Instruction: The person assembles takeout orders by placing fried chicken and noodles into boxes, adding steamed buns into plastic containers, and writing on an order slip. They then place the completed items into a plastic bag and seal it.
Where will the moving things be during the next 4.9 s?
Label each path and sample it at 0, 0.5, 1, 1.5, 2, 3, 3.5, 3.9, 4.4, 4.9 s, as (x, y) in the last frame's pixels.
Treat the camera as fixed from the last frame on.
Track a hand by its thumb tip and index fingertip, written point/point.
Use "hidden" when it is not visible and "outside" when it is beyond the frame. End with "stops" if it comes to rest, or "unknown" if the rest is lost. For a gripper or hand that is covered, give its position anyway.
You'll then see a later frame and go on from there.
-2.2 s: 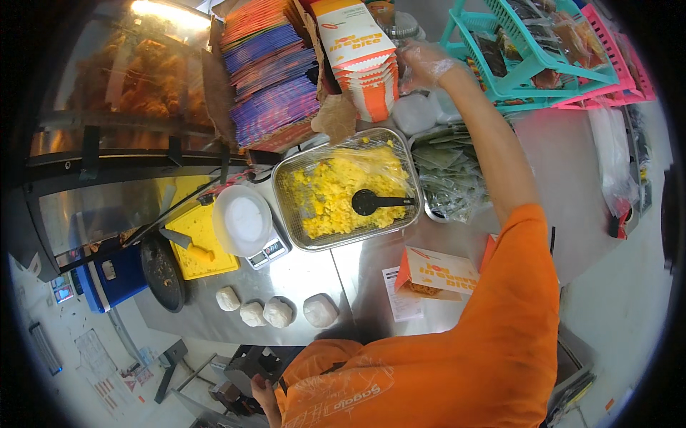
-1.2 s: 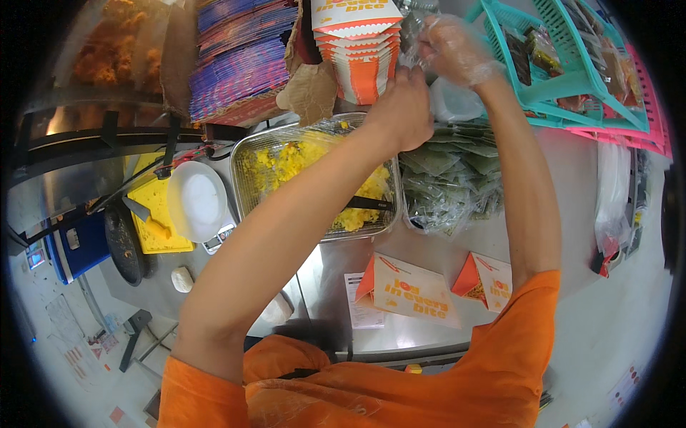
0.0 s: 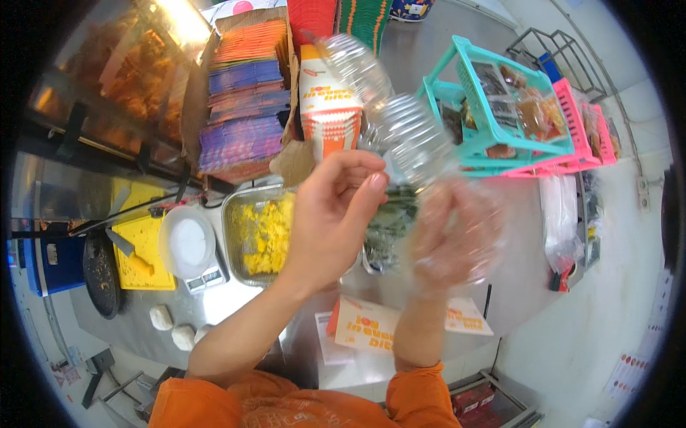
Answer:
clear plastic clamshell container: (391, 112) (98, 401) (87, 393) (133, 387) (135, 345) (142, 334) stops
clear plastic clamshell container: (388, 107) (156, 281) (111, 324) (166, 355) (205, 273) (233, 302) (233, 302) (191, 308) (132, 338) (132, 338)
clear plastic clamshell container: (389, 109) (157, 285) (112, 327) (167, 357) (206, 276) (233, 304) (233, 304) (192, 308) (133, 338) (133, 338)
white wrapped bun: (161, 317) (161, 317) (161, 317) (161, 317) (161, 317) (160, 349) (156, 345) stops
white wrapped bun: (210, 340) (210, 340) (210, 340) (210, 340) (210, 340) (210, 340) (210, 340) (210, 340) (219, 339) (184, 306)
left hand: (387, 192)/(380, 165) outside/(164, 388) (142, 418)/(131, 402) (134, 382)/(136, 379) (167, 360)/(162, 352) (171, 353)/(166, 345) (162, 360)/(154, 354) (204, 365)/(199, 351) (201, 341)/(179, 321) (172, 314)/(160, 312)
right hand: (430, 182)/(441, 177) outside (146, 426)/(137, 418) (178, 389)/(181, 385) (188, 319)/(200, 316) (159, 350)/(165, 327) (184, 327)/(190, 313) (221, 302)/(234, 286) (221, 347)/(216, 323) (194, 316)/(180, 291)

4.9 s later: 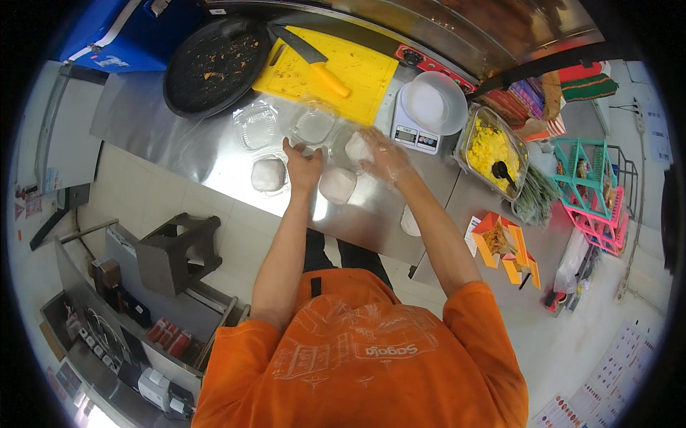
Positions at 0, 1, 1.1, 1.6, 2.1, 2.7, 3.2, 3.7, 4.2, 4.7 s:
clear plastic clamshell container: (334, 134) (393, 167) (394, 168) (393, 169) (391, 164) (388, 166) (398, 189) (404, 194) (373, 135) (377, 139)
clear plastic clamshell container: (334, 135) (394, 169) (395, 171) (396, 172) (394, 168) (392, 169) (382, 190) (360, 189) (217, 200) (280, 189)
white wrapped bun: (359, 148) (381, 186) (381, 186) (381, 186) (377, 181) (373, 183) (389, 211) (406, 218) (372, 157) (374, 155)
left hand: (320, 149)/(286, 141) (386, 209)/(388, 192) (388, 222)/(394, 209) (385, 218)/(392, 210) (378, 202)/(380, 195) (377, 207)/(383, 202) (363, 200)/(362, 181) (356, 183)/(358, 167) (213, 218)/(210, 199) (263, 209)/(265, 188)
right hand: (363, 164)/(361, 132) (400, 212)/(392, 210) (402, 216)/(393, 211) (396, 218)/(388, 209) (380, 209)/(377, 210) (385, 185)/(382, 196) (404, 205)/(399, 186) (422, 198)/(406, 188) (389, 150)/(390, 143) (329, 204)/(335, 180)

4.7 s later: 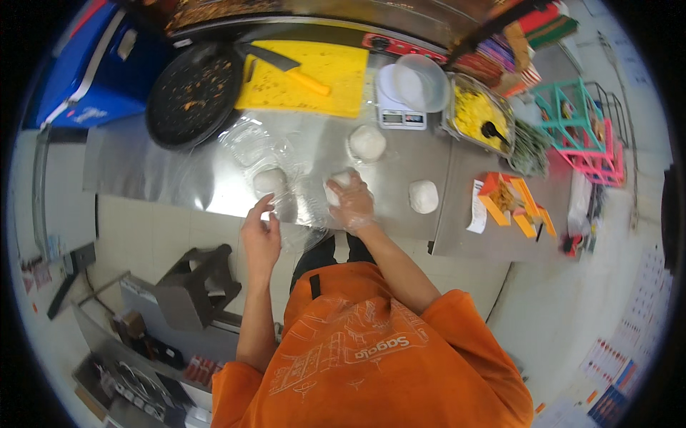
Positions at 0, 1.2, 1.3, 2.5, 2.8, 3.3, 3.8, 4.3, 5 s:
clear plastic clamshell container: (287, 193) (428, 169) stops
white wrapped bun: (340, 187) (417, 188) (418, 186) (427, 187) stops
white wrapped bun: (423, 196) (465, 233) (463, 238) (169, 176) (93, 107) (105, 66) hidden hidden hidden
blue cooler lid: (79, 49) (79, 49) (79, 49) (57, 75) hidden hidden (71, 57) stops
left hand: (273, 219)/(271, 198) (409, 175)/(401, 160) (409, 176)/(395, 159) (82, 97)/(73, 79) unknown
right hand: (335, 201)/(335, 176) (452, 236)/(468, 220) (453, 242)/(469, 226) (161, 172)/(174, 156) (89, 110)/(100, 88) (109, 56)/(119, 45) outside (179, 13)/outside (307, 276)/(309, 274)

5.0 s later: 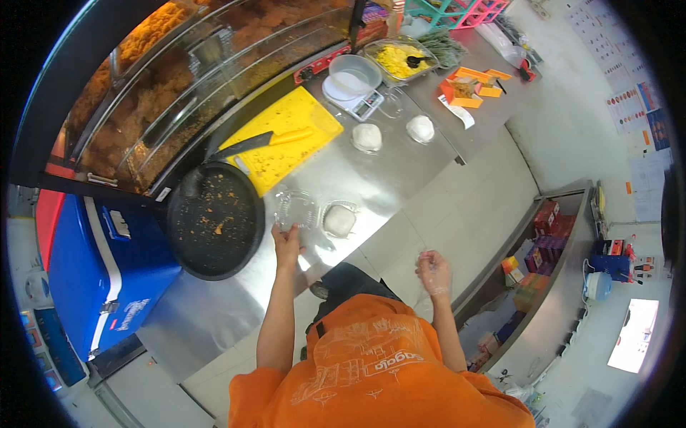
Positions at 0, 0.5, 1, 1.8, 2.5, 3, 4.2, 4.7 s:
clear plastic clamshell container: (318, 215) (380, 187) (395, 151) (398, 157) stops
white wrapped bun: (340, 219) (386, 197) (405, 161) (409, 154) stops
white takeout box of noodles: hidden hidden hidden hidden (26, 205) (47, 178) (52, 308) (359, 209)
white order slip: outside outside outside outside outside outside outside (443, 205)
left hand: (297, 224)/(279, 223) (368, 209)/(356, 197) (378, 171)/(360, 158) (361, 189)/(356, 189) (104, 225)/(100, 225) (40, 196)/(50, 200) (58, 346)/(59, 326) (292, 241)/(294, 226)
right hand: (419, 253)/(417, 252) (396, 202)/(396, 192) (407, 175)/(406, 169) (427, 182)/(426, 184) (341, 196)/(341, 197) (370, 187)/(370, 190) outside (441, 198)/(441, 201)

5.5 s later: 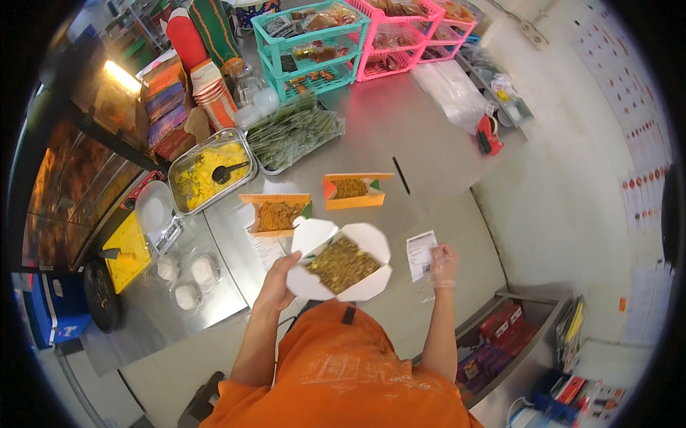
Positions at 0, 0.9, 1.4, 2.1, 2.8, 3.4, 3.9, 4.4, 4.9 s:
white takeout box of noodles: (340, 262) (384, 106) (392, 110) (392, 110) (392, 110) (392, 110) (392, 110) (392, 110) hidden
white order slip: (422, 255) (402, 138) (408, 131) (408, 131) (408, 131) (408, 131) (408, 131) (408, 131) hidden
orange and white carton of noodles: (355, 190) (355, 190) (355, 190) (346, 184) (357, 187) (350, 247) (315, 279) (221, 406) (152, 415)
left hand: (294, 254)/(305, 257) (364, 127)/(370, 129) (395, 146)/(388, 149) (370, 354)/(366, 347) (280, 277)/(272, 270) (320, 282)/(307, 270) (299, 292)/(289, 274) (241, 401)/(229, 395) (170, 422)/(163, 414)
right hand: (433, 250)/(433, 255) (398, 135)/(402, 134) (422, 133)/(425, 133) (358, 183)/(368, 177) (377, 188)/(386, 189) (389, 249)/(394, 241) (355, 263)/(352, 254) (211, 372)/(210, 356) (131, 416)/(133, 405)

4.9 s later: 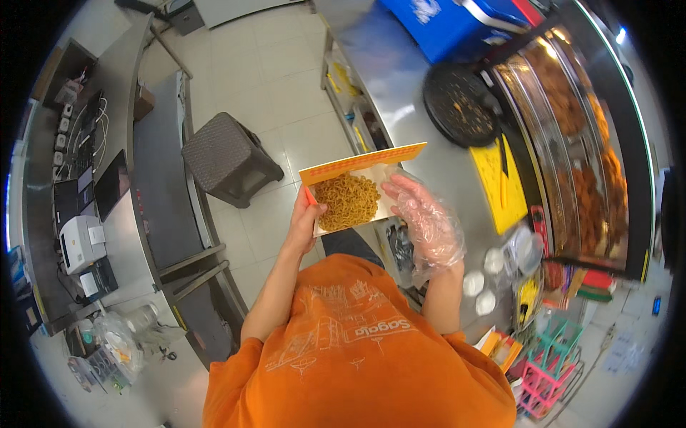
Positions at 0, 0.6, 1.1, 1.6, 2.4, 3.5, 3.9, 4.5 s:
orange and white carton of noodles: (354, 193) (273, 18) outside outside outside (543, 18) (556, 35) (568, 44)
left hand: (322, 208)/(319, 177) (246, 37)/(256, 34) outside outside outside (538, 13)/(539, 18) (551, 29)/(551, 34) (563, 41)/(562, 43)
right hand: (409, 200)/(400, 183) outside outside outside (428, 18)/(427, 22) (533, 58)/(532, 60) (560, 68)/(559, 70) (583, 48)/(582, 48)

